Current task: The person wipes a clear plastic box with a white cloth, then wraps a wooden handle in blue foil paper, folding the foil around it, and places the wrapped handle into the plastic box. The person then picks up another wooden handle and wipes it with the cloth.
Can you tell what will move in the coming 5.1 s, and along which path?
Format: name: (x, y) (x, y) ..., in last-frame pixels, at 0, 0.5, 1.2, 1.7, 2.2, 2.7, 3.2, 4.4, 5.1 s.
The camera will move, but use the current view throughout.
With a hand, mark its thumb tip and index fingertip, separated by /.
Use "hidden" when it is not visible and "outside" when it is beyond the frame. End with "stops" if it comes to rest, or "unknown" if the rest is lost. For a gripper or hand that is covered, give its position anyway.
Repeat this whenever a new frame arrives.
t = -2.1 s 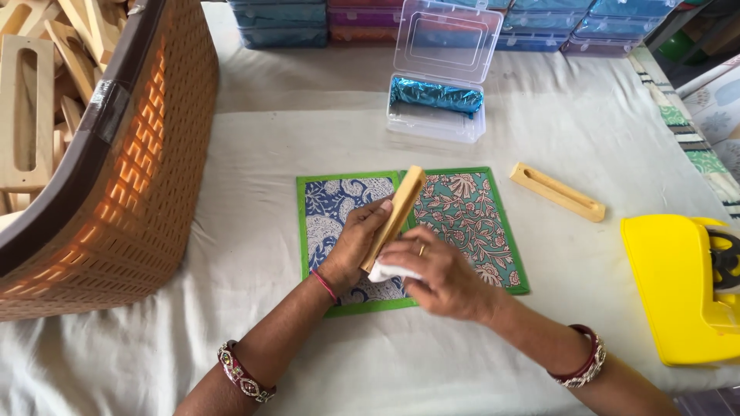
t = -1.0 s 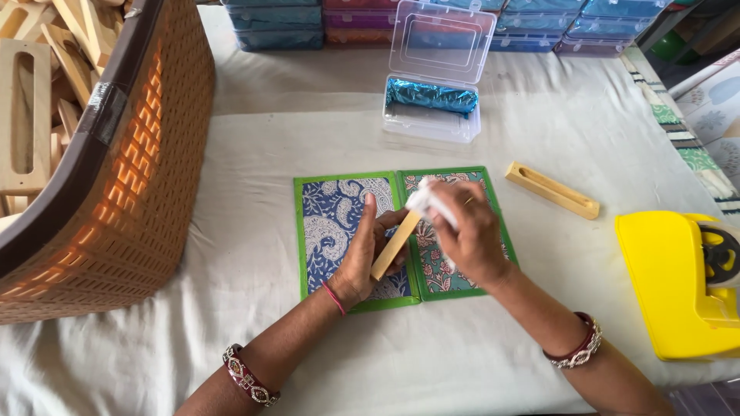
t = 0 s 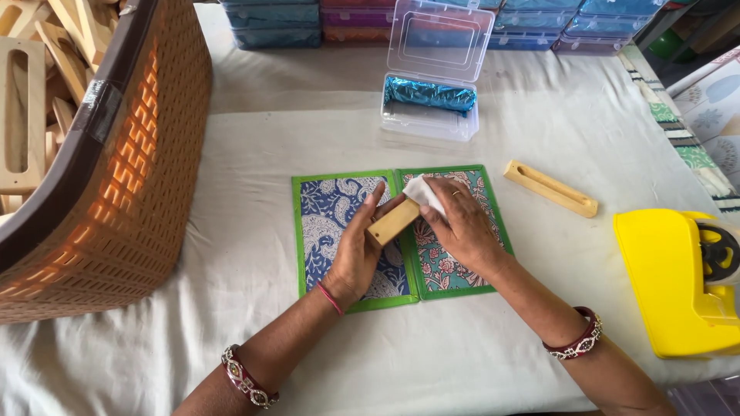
slotted wooden handle: (405, 214) (401, 212) (397, 221) (411, 221) (421, 208) (409, 211) (431, 230) (404, 211) (404, 219)
white cloth: (423, 195) (402, 216) (403, 206) (420, 201) (393, 232) (450, 198) (471, 200) (427, 199) (421, 203)
left hand: (375, 201)/(383, 185) (349, 199)/(370, 190) (377, 220)/(374, 190) (397, 250)/(381, 179) (399, 240)/(373, 177) (407, 227)/(404, 201) (412, 223)/(426, 227) (390, 210)/(402, 230) (372, 201)/(399, 208)
right hand: (426, 204)/(430, 177) (403, 226)/(400, 193) (407, 227)/(407, 192) (431, 208)/(428, 185) (408, 237)/(403, 206) (447, 185)/(446, 176) (482, 173)/(469, 181) (435, 198)/(433, 169) (425, 209)/(420, 184)

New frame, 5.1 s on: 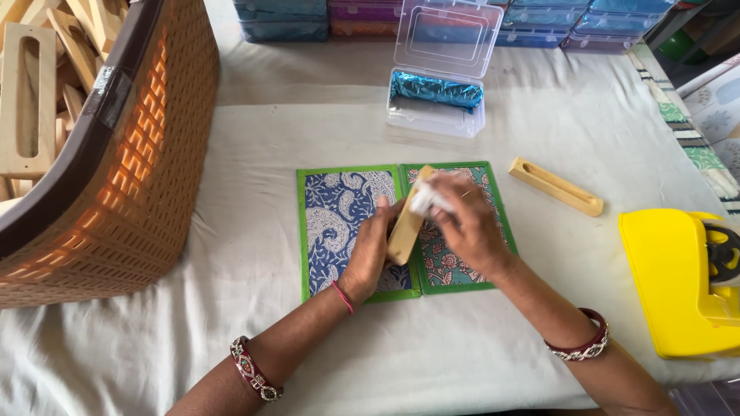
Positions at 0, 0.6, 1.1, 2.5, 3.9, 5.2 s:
slotted wooden handle: (412, 216) (409, 210) (412, 194) (434, 217) (404, 225) (406, 224)
white cloth: (429, 200) (415, 221) (413, 231) (484, 211) (468, 192) (424, 230)
left hand: (380, 196)/(406, 204) (392, 208)/(405, 201) (375, 196)/(402, 204) (412, 212)/(422, 222) (399, 207)/(413, 230) (400, 206)/(414, 227)
right hand: (434, 206)/(429, 180) (416, 230)/(413, 209) (401, 261)/(392, 236) (486, 171)/(474, 169) (458, 195)/(457, 177) (430, 242)/(423, 235)

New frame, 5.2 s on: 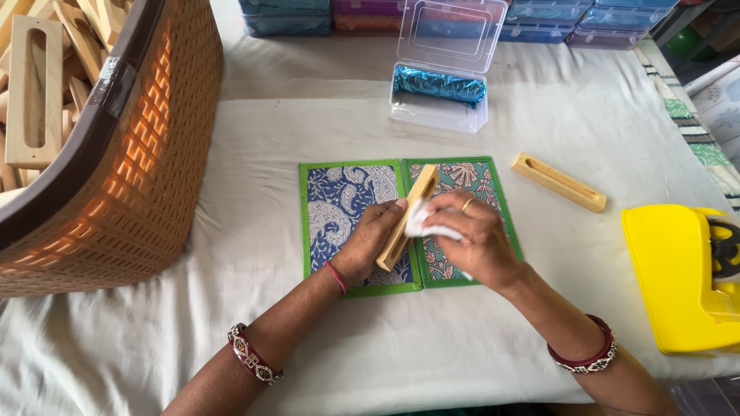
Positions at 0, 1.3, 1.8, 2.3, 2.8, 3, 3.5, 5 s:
slotted wooden handle: (408, 217) (393, 206) (413, 229) (431, 235) (400, 212) (392, 203) (385, 205) (406, 224)
white cloth: (427, 223) (393, 258) (461, 204) (465, 206) (403, 222) (385, 261) (411, 254) (448, 207)
left hand: (403, 199)/(416, 220) (382, 191)/(401, 194) (412, 208)/(426, 204) (431, 227)/(433, 224) (385, 190)/(408, 203) (378, 188)/(397, 206) (372, 189)/(393, 203) (405, 203)/(417, 215)
right hand: (432, 235)/(425, 227) (399, 258)/(396, 238) (459, 183)/(451, 167) (468, 176)/(456, 177) (398, 236)/(397, 200) (383, 275)/(378, 238) (415, 256)/(403, 249) (444, 199)/(447, 170)

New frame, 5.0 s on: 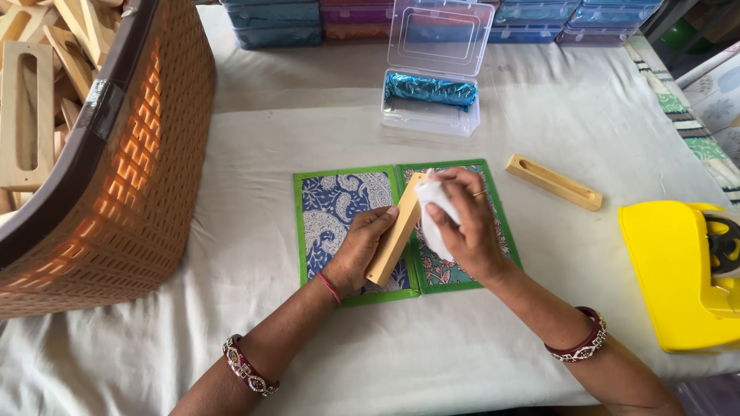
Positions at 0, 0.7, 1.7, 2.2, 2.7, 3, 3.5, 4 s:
slotted wooden handle: (397, 229) (395, 232) (399, 232) (394, 234) (395, 236) (390, 230) (389, 218) (381, 222)
white cloth: (436, 211) (439, 203) (449, 208) (406, 230) (416, 216) (392, 262) (378, 265) (405, 239)
left hand: (395, 208)/(408, 220) (392, 213)/(405, 225) (397, 211)/(414, 230) (395, 209)/(412, 227) (397, 213)/(413, 226) (390, 208)/(407, 218) (381, 201)/(398, 216) (376, 198)/(398, 208)
right hand: (432, 203)/(434, 174) (428, 204)/(427, 182) (443, 192)/(443, 176) (411, 247)/(407, 240) (421, 229)/(414, 226) (400, 278)/(394, 273) (397, 280)/(380, 274) (414, 247)/(400, 252)

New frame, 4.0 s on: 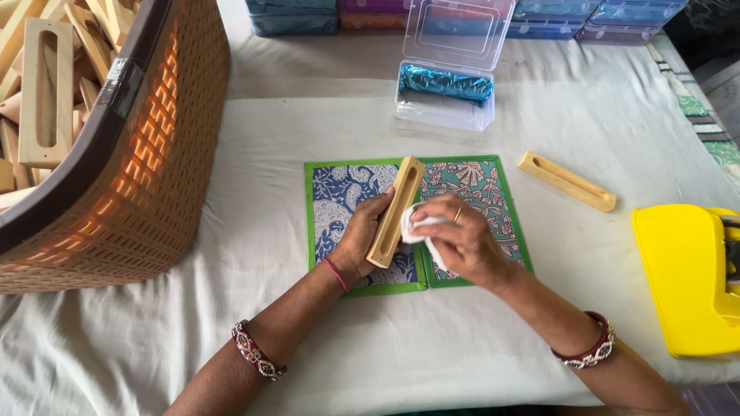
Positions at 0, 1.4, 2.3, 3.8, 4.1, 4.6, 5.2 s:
slotted wooden handle: (395, 213) (417, 219) (330, 163) (296, 168) stops
slotted wooden handle: (567, 181) (567, 181) (567, 181) (444, 206) (444, 204) (433, 209) (434, 208)
white cloth: (420, 230) (439, 216) (495, 175) (443, 230) (478, 212) (466, 218) (461, 214)
left hand: (391, 188)/(413, 199) (414, 201)/(421, 217) (330, 145)/(317, 130) (413, 230)/(414, 203) (410, 238)/(410, 202) (418, 238)/(415, 204) (424, 240)/(414, 210)
right hand: (428, 238)/(413, 243) (439, 205)/(453, 162) (503, 185)/(496, 166) (446, 231)/(433, 219) (471, 202)/(468, 191) (455, 217)/(455, 203) (458, 212)/(456, 202)

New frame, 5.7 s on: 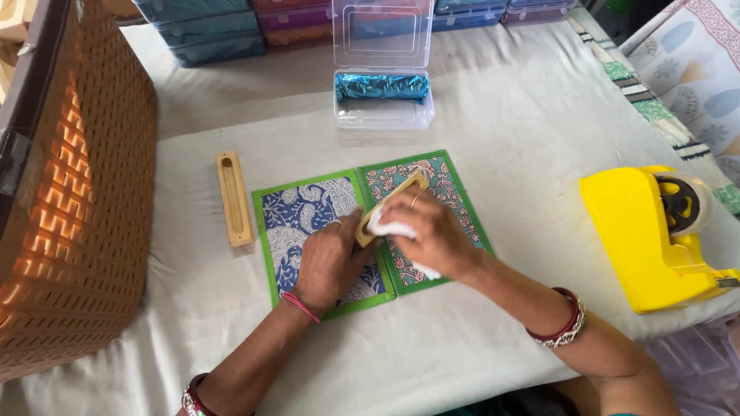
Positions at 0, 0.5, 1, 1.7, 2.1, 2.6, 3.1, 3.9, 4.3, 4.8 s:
slotted wooden handle: (391, 208) (377, 205) (382, 201) (383, 202) (380, 205) (376, 205) (371, 203) (377, 202) (369, 202) (369, 201)
white cloth: (392, 230) (404, 190) (372, 205) (375, 203) (408, 178) (385, 190) (376, 198) (376, 198) (400, 183) (386, 187)
left hand: (378, 244)/(361, 215) (370, 227)/(360, 211) (369, 235)/(364, 227) (369, 236)/(362, 226) (369, 234)/(362, 221) (368, 235)/(358, 227) (347, 214)/(353, 206) (374, 233)/(367, 210) (361, 223)/(354, 208) (351, 218)/(359, 203)
right hand: (396, 229)/(389, 221) (403, 198)/(399, 177) (382, 225)/(363, 206) (387, 223)/(366, 202) (410, 195)/(398, 168) (393, 212)/(370, 194) (389, 220)/(368, 194) (391, 222)/(370, 198) (407, 200)/(388, 174) (395, 208)/(374, 180)

